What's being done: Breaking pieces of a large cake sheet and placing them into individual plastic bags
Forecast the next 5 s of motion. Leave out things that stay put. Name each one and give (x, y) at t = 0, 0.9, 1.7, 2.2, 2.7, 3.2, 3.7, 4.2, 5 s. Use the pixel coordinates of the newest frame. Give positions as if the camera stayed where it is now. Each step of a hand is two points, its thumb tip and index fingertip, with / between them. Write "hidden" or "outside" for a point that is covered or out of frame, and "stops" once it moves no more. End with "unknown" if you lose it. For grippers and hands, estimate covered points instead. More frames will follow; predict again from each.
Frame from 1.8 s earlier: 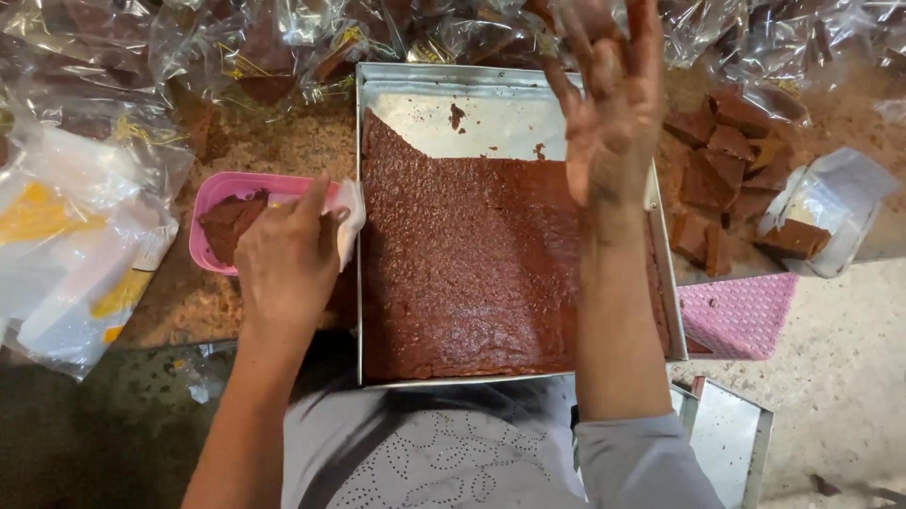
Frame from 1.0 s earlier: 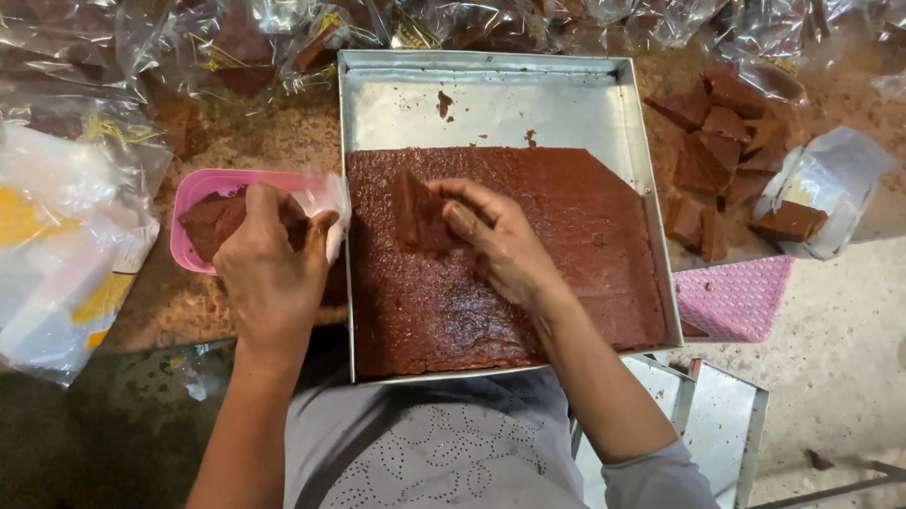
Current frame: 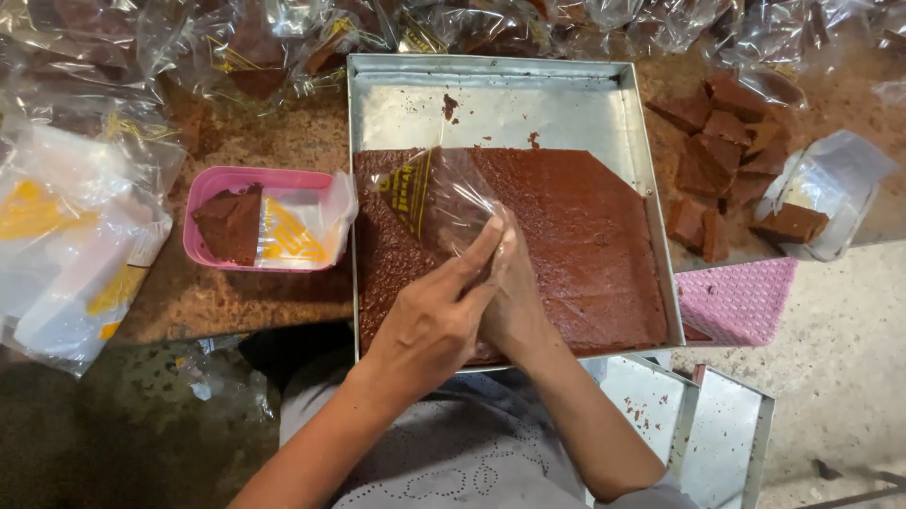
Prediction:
triangular cake piece: (606, 181) (614, 167) (494, 225) hidden hidden hidden hidden hidden hidden
small cake offcut: hidden hidden (625, 223) (625, 223) (752, 190) (709, 200) stops
triangular cake piece: hidden hidden hidden hidden (578, 164) (578, 164) (542, 182) (475, 258) hidden
clear printed plastic bag: hidden hidden hidden hidden hidden hidden hidden (393, 184) (715, 18)
left hand: (485, 288)/(524, 252) (312, 246)/(319, 215) (508, 282)/(540, 237) (346, 223)/(329, 179) (295, 219)/(313, 199) (288, 248)/(335, 205) (314, 238)/(325, 208) (416, 268)/(423, 177) (346, 212)/(324, 180)
right hand: (475, 241)/(469, 199) (603, 179)/(609, 162) (523, 286)/(493, 219) (726, 127)/(752, 63) (722, 175)/(744, 163) (592, 149)/(611, 143) (552, 195)/(563, 179) (479, 285)/(496, 230) (674, 72)/(708, 15)

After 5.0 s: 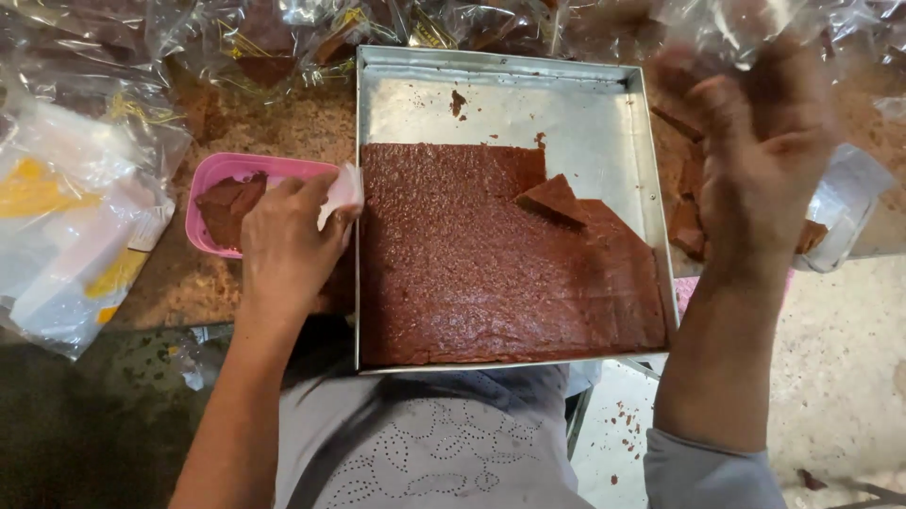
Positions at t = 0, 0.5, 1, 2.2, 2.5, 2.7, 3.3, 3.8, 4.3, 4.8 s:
triangular cake piece: (552, 201) (541, 184) (524, 216) hidden hidden hidden hidden hidden hidden hidden
triangular cake piece: hidden hidden (529, 163) (529, 163) (517, 150) (519, 171) (471, 255) (478, 221) (473, 246) hidden
clear printed plastic bag: hidden hidden hidden hidden hidden hidden (376, 176) (448, 187) (462, 228) hidden
left hand: (353, 207)/(332, 174) (320, 202)/(322, 206) (382, 248)/(400, 196) (336, 221)/(327, 172) (333, 210)/(316, 197) (308, 218)/(324, 210) (401, 261)/(418, 182) (483, 289)/(525, 232) (479, 310)/(539, 275) (321, 214)/(318, 208)
right hand: (693, 80)/(729, 25) (559, 202)/(564, 182) (551, 217)/(543, 181) (661, 34)/outside (520, 168)/(534, 148) (544, 162)/(555, 156) (475, 278)/(504, 241) (487, 257)/(492, 245) (468, 282)/(460, 273) (510, 155)/(522, 167)

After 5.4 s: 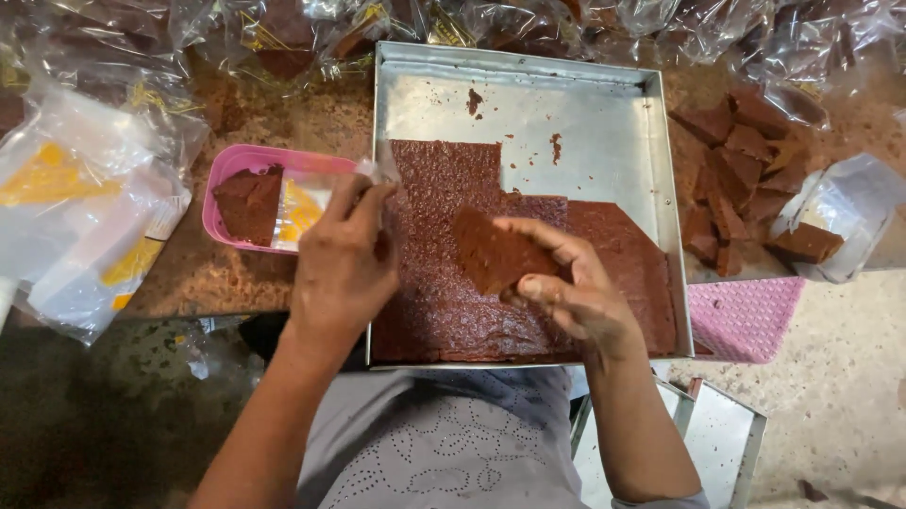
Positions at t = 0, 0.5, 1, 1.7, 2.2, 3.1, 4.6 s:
triangular cake piece: (495, 254) (504, 225) (503, 262) (452, 226) hidden hidden hidden
clear printed plastic bag: (377, 170) (416, 161) (415, 189) (452, 216) hidden hidden hidden
triangular cake piece: (483, 158) (483, 158) (483, 158) (483, 158) (483, 158) (507, 262) (481, 225)
clear printed plastic bag: hidden hidden hidden hidden hidden (377, 170) (479, 219)
left hand: (382, 229)/(397, 192) (464, 243)/(475, 178) (445, 256)/(481, 188) (520, 308)/(555, 264) (321, 216)/(347, 178) (391, 227)/(407, 210) (515, 331)/(546, 305)
right hand: (520, 287)/(491, 226) (497, 237)/(512, 204) (479, 284)/(506, 249) (485, 262)/(479, 243) (635, 15)/outside (531, 271)/(515, 229) (493, 274)/(485, 246)

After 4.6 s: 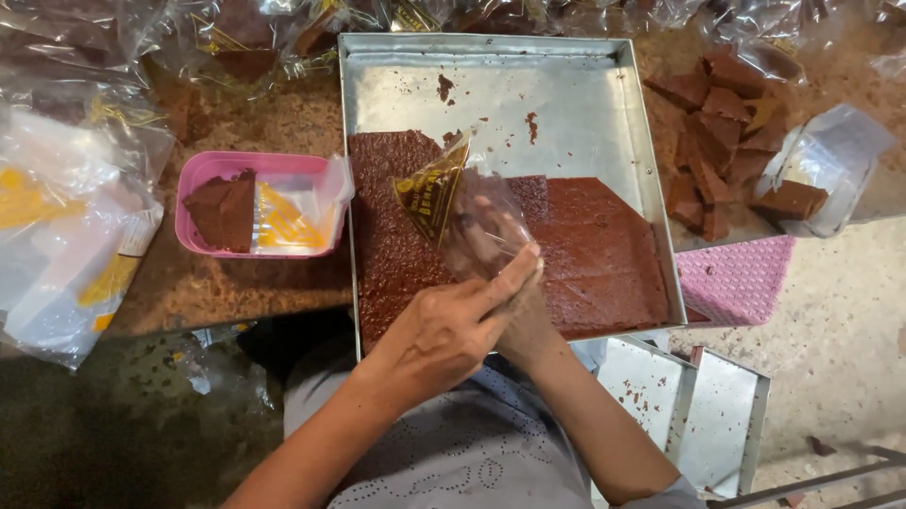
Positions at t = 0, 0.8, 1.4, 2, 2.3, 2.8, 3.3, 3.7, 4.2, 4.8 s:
triangular cake piece: hidden (433, 158) (456, 247) (480, 236) (488, 280) (488, 252) (448, 247) hidden hidden hidden
clear printed plastic bag: hidden hidden (326, 179) (393, 163) (333, 166) (415, 209) (445, 240) (807, 49) hidden hidden
triangular cake piece: hidden hidden hidden hidden (531, 197) (531, 197) (531, 197) (531, 197) (521, 198) (522, 255)
left hand: (499, 313)/(527, 285) (331, 209)/(292, 207) (316, 230)/(331, 213) (421, 256)/(439, 189) (393, 208)/(391, 195) (468, 286)/(486, 216) (496, 337)/(532, 271) (308, 220)/(308, 167) (318, 208)/(330, 193) (307, 197)/(302, 213)
right hand: (473, 259)/(462, 232) (415, 168)/(437, 158) (473, 285)/(440, 222) (473, 251)/(505, 238) (506, 295)/(538, 274) (481, 271)/(476, 265) (481, 274)/(483, 226) (768, 59)/outside (531, 220)/(533, 196) (534, 270)/(538, 231)

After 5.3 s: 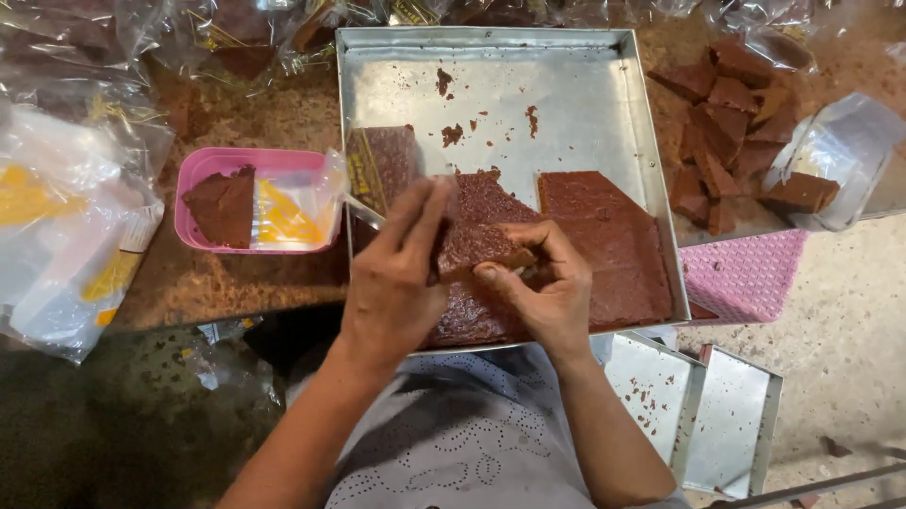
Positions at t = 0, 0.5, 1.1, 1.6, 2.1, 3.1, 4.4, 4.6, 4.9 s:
triangular cake piece: (478, 249) (485, 231) hidden hidden hidden hidden hidden hidden hidden
clear printed plastic bag: (379, 173) (470, 214) hidden hidden hidden hidden hidden hidden hidden
small cake offcut: hidden hidden hidden (578, 165) (564, 134) hidden hidden hidden hidden
cake offcut wedge: hidden hidden hidden (594, 224) (557, 243) (717, 25) stops
triangular cake piece: (578, 188) (578, 188) (578, 188) (578, 188) (578, 188) (578, 188) (579, 247) hidden hidden
clear printed plastic bag: hidden hidden hidden hidden hidden (323, 161) (584, 264) (780, 26) hidden
left hand: (432, 256)/(447, 185) (510, 300)/(558, 259) (303, 188)/(286, 185) (308, 202)/(304, 190) (332, 203)/(330, 177) (378, 198)/(381, 188) (335, 172)/(341, 146) (288, 212)/(297, 192) (331, 192)/(289, 187)
right hand: (477, 271)/(508, 239) (486, 267)/(484, 248) (606, 205)/(625, 196) (570, 197)/(587, 167) (548, 214)/(562, 185) (614, 125)/(609, 118) (593, 284)/(570, 293) (747, 53)/outside (556, 213)/(577, 210)

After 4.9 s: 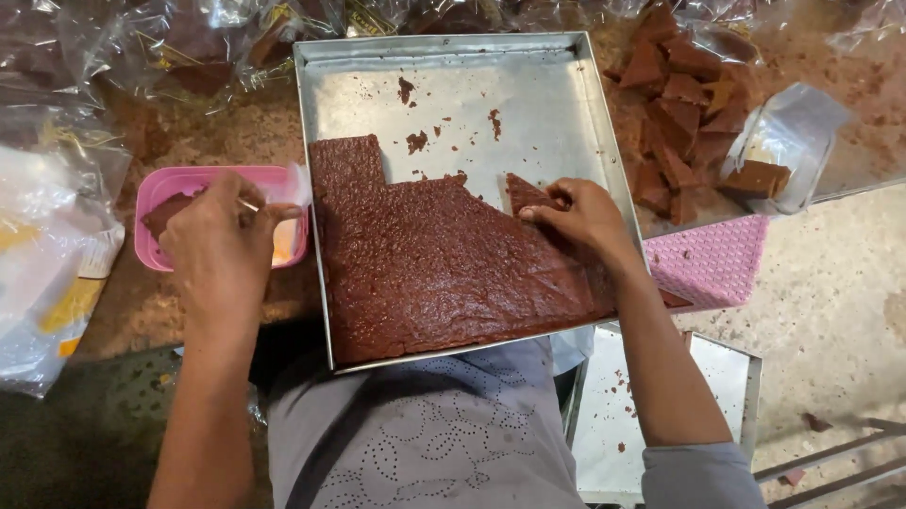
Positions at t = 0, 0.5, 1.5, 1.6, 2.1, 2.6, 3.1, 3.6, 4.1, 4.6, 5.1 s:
triangular cake piece: (528, 197) (472, 256) (592, 173) hidden hidden hidden hidden hidden hidden hidden hidden
clear printed plastic bag: hidden (289, 206) (639, 135) hidden hidden hidden hidden hidden hidden hidden hidden
triangular cake piece: hidden hidden hidden (610, 256) (601, 213) (491, 216) (446, 218) hidden hidden hidden hidden
clear printed plastic bag: hidden hidden hidden hidden hidden (305, 192) (416, 204) hidden hidden hidden hidden
triangular cake piece: hidden hidden hidden hidden (554, 225) (554, 225) (554, 225) (554, 225) (580, 195) (486, 254) (459, 249)
clear printed plastic bag: hidden hidden hidden hidden hidden hidden hidden hidden hidden (365, 208) (434, 233)
left hand: (294, 206)/(250, 204) (330, 229)/(358, 216) (290, 196)/(264, 150) (267, 220)/(255, 161) (210, 209)/(219, 191) (335, 237)/(356, 199) (467, 278)/(492, 225) (296, 208)/(256, 159) (244, 242)/(265, 190) (437, 273)/(450, 207) (485, 307)/(525, 260)
right hand: (520, 213)/(542, 208) (494, 286)/(476, 243) (673, 168)/(657, 172) (740, 72)/(761, 20) (593, 222)/(609, 210) (517, 236)/(497, 200) (449, 276)/(451, 249) (682, 98)/(736, 8) (562, 209)/(591, 197) (467, 268)/(504, 243) (466, 278)/(467, 257)

